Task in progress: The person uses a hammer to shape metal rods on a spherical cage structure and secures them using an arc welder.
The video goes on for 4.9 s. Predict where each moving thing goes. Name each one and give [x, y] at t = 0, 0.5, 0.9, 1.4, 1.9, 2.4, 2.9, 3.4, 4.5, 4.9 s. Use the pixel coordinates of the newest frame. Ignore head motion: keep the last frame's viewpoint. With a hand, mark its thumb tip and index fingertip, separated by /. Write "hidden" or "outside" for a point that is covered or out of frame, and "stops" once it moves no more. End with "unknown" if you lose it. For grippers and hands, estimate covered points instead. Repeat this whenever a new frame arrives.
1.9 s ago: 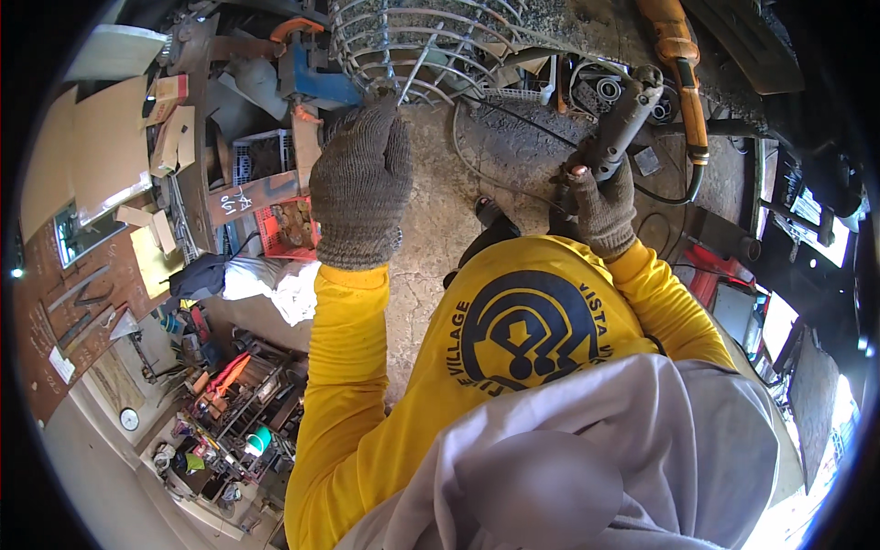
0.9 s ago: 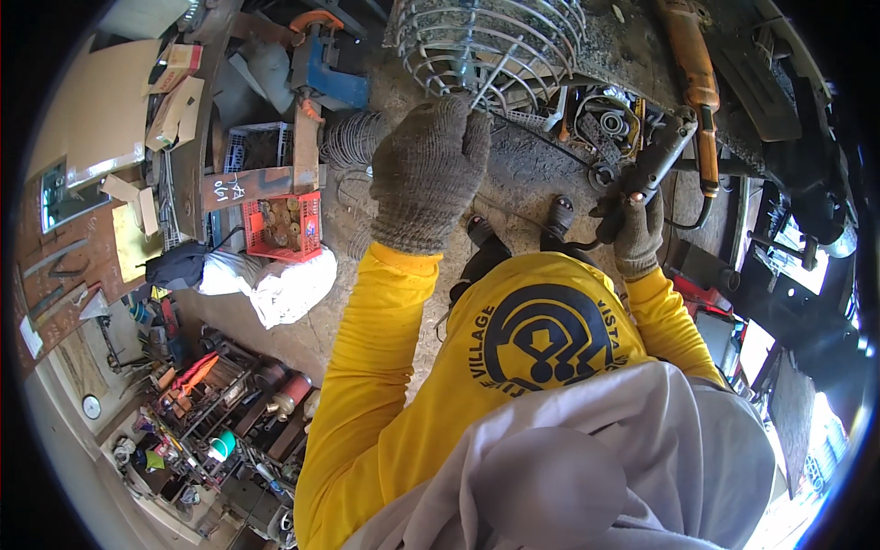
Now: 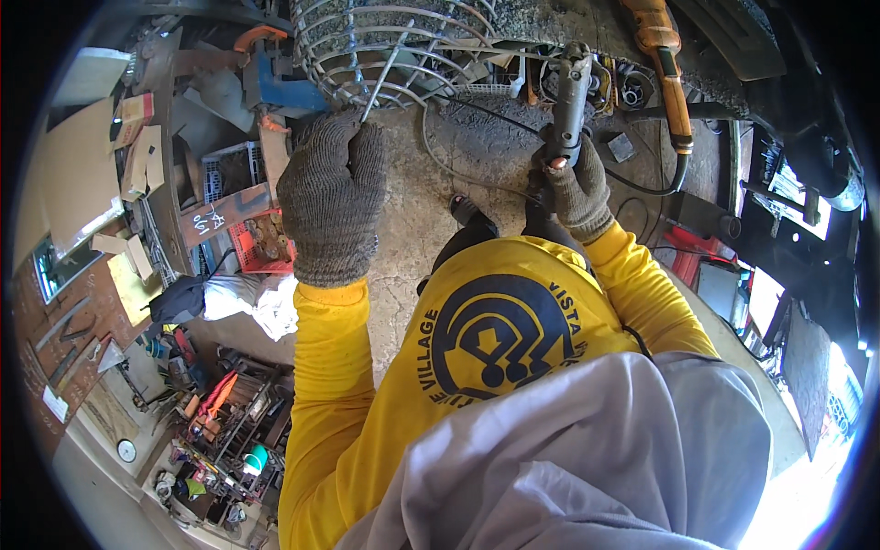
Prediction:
grey welding electrode holder: [569, 107] [564, 104] [565, 104] [563, 103] [575, 105] [566, 103] [563, 100] [582, 101] stops
left hand: [370, 133]/[355, 118] [370, 135]/[355, 118] [372, 131]/[352, 122] [364, 148]/[348, 125] [366, 131]/[350, 118] [371, 132]/[354, 117] [356, 139]/[336, 134] [366, 132]/[352, 115] [324, 152]/[313, 145] [368, 129]/[359, 111]
right hand: [554, 159]/[546, 136] [549, 156]/[544, 137] [550, 158]/[545, 137] [546, 157]/[548, 128] [555, 162]/[555, 129] [550, 160]/[548, 130] [545, 156]/[545, 130] [556, 155]/[553, 123] [540, 155]/[538, 153] [561, 156]/[555, 125]

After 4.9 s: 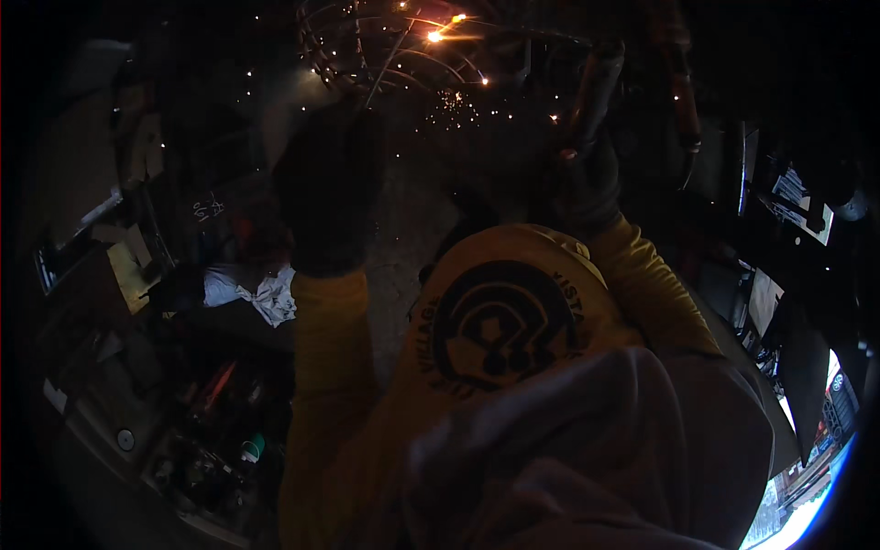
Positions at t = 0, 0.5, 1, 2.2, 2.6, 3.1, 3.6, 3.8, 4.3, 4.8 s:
grey welding electrode holder: [594, 99] [572, 96] [568, 97] [567, 98] [564, 96] [558, 94] [593, 103] [592, 102] [594, 104] [608, 109]
left hand: [370, 119]/[361, 100] [372, 117]/[356, 105] [373, 120]/[356, 107] [368, 117]/[352, 106] [369, 121]/[353, 110] [349, 127]/[327, 118] [367, 116]/[351, 106] [369, 116]/[347, 104] [371, 117]/[351, 105] [372, 117]/[355, 106]
right hand: [566, 151]/[560, 118] [551, 152]/[553, 124] [547, 154]/[548, 125] [544, 155]/[550, 124] [542, 154]/[547, 127] [535, 152]/[537, 121] [564, 155]/[562, 121] [561, 157]/[564, 129] [566, 159]/[564, 130] [578, 159]/[578, 136]

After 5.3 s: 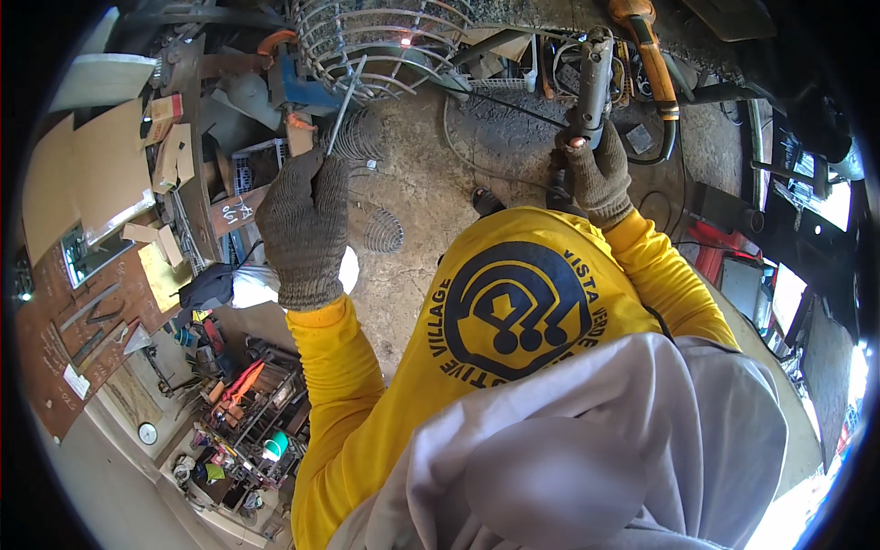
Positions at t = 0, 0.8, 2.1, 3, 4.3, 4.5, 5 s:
grey welding electrode holder: [593, 89] [595, 84] [312, 247] [304, 234] [301, 246] [304, 241] [347, 172]
short thin metal rod: [345, 106] [405, 116] [371, 131] [382, 127] [388, 143] [389, 145] [441, 123]
left hand: [340, 165]/[321, 156] [394, 167]/[376, 151] [403, 225]/[370, 181] [401, 229]/[365, 180] [398, 244]/[366, 191] [396, 245]/[366, 193] [458, 214]/[423, 164]
right hand: [571, 138]/[574, 121] [575, 136]/[574, 115] [492, 58]/[469, 64] [469, 53]/[448, 48] [493, 118]/[464, 123] [466, 152]/[451, 156] [437, 256]/[437, 207]

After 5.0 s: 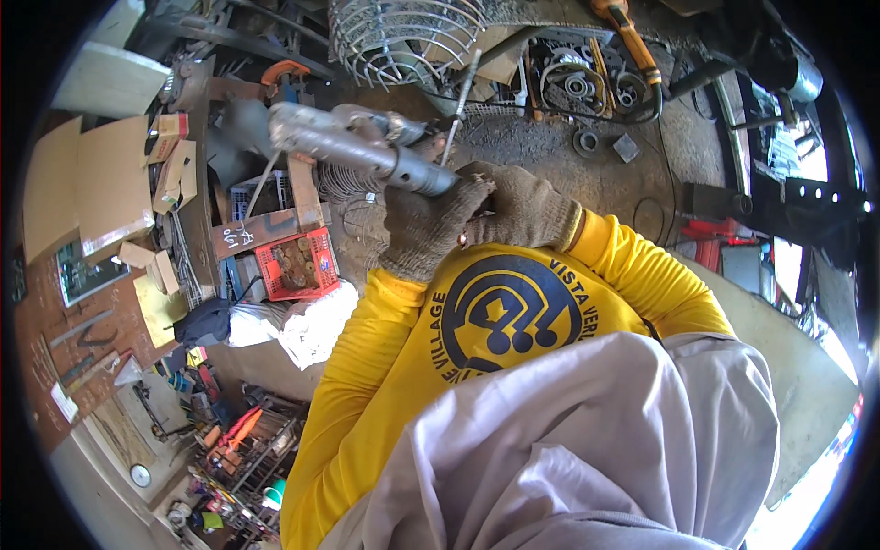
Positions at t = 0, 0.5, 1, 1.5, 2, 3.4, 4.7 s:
grey welding electrode holder: [371, 151] [494, 78] [595, 60] [727, 119] [827, 139] [803, 127] [812, 111]
short thin metal rod: [462, 103] [440, 137] [422, 165] [383, 67] [390, 57] [423, 55] [417, 57]
left hand: [482, 186]/[444, 147] [525, 162]/[500, 138] [410, 197]/[412, 184] [359, 106]/[359, 88] [363, 87]/[360, 75] [418, 92]/[406, 75] [408, 85]/[397, 74]
right hand: [463, 233]/[457, 191] [521, 203]/[509, 157] [572, 133]/[573, 96] [655, 153]/[662, 130] [781, 129]/[793, 129] [780, 122]/[779, 119] [769, 93]/[807, 124]

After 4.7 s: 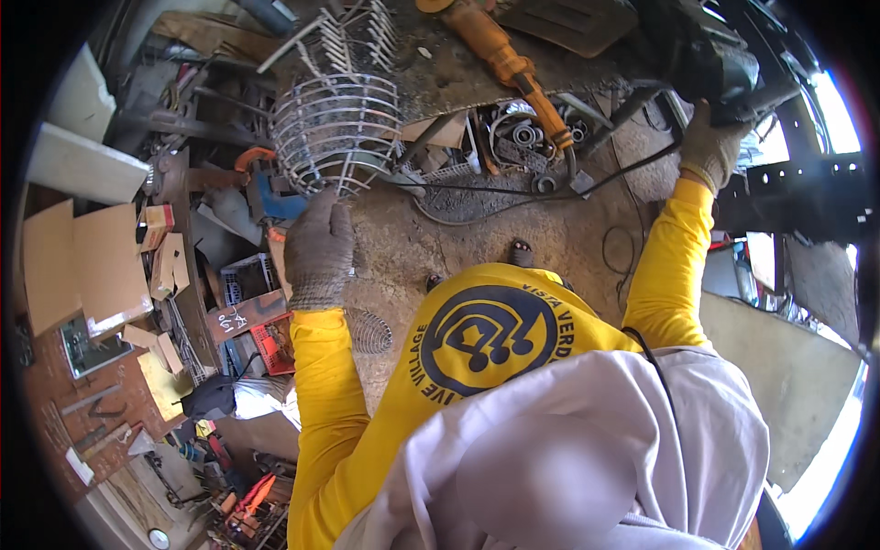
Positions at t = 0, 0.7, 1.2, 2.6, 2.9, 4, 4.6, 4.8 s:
grey welding electrode holder: [749, 104] [732, 110] [667, 119] stops
short thin metal rod: [344, 172] [332, 179] [249, 226] [232, 104] hidden hidden hidden hidden
metal-handled hammer: [291, 45] [291, 45] [291, 45] [404, 117] [419, 172] [445, 137] [429, 147] [426, 135]
left hand: [339, 202]/[331, 189] [326, 223]/[320, 207] [260, 265]/[256, 257] [247, 138]/[244, 128] [284, 86]/[274, 76] [301, 65]/[302, 58] stops
right hand: [701, 100]/[749, 116] [704, 112]/[752, 130] [302, 23]/outside [401, 112]/[408, 81] [430, 200]/[437, 183] [436, 169]/[451, 159] [435, 171]/[444, 163] [427, 168]/[435, 160]

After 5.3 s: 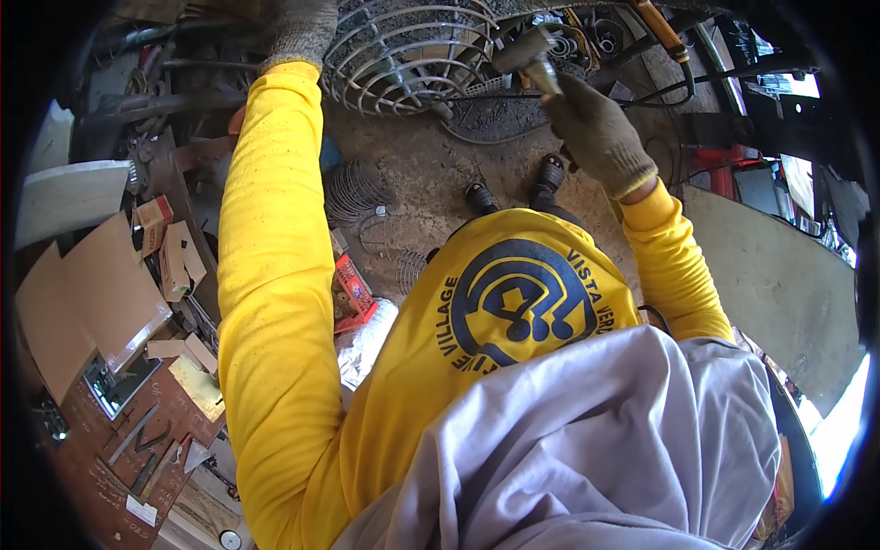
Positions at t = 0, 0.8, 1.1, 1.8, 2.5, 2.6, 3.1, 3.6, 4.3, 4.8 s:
short thin metal rod: hidden hidden hidden hidden [251, 32] [254, 69] [426, 270] [426, 241] [433, 239] [376, 231]
metal-handled hammer: [538, 69] [518, 123] [500, 118] [508, 151] [552, 200] [554, 201] [594, 218] [620, 243] [616, 142] [584, 5]
left hand: outside outside outside outside [271, 41]/[275, 40] [277, 97]/[286, 96] [435, 295]/[429, 290] [427, 259]/[427, 259] [434, 257]/[436, 259] [387, 248]/[388, 244]
right hand: [552, 92]/[554, 89] [540, 158]/[537, 115] [528, 139]/[518, 105] [532, 181]/[525, 144] [555, 230]/[565, 206] [557, 232]/[566, 211] [597, 240]/[602, 229] [621, 261]/[627, 259] [623, 246]/[630, 250] [584, 57]/[592, 40]

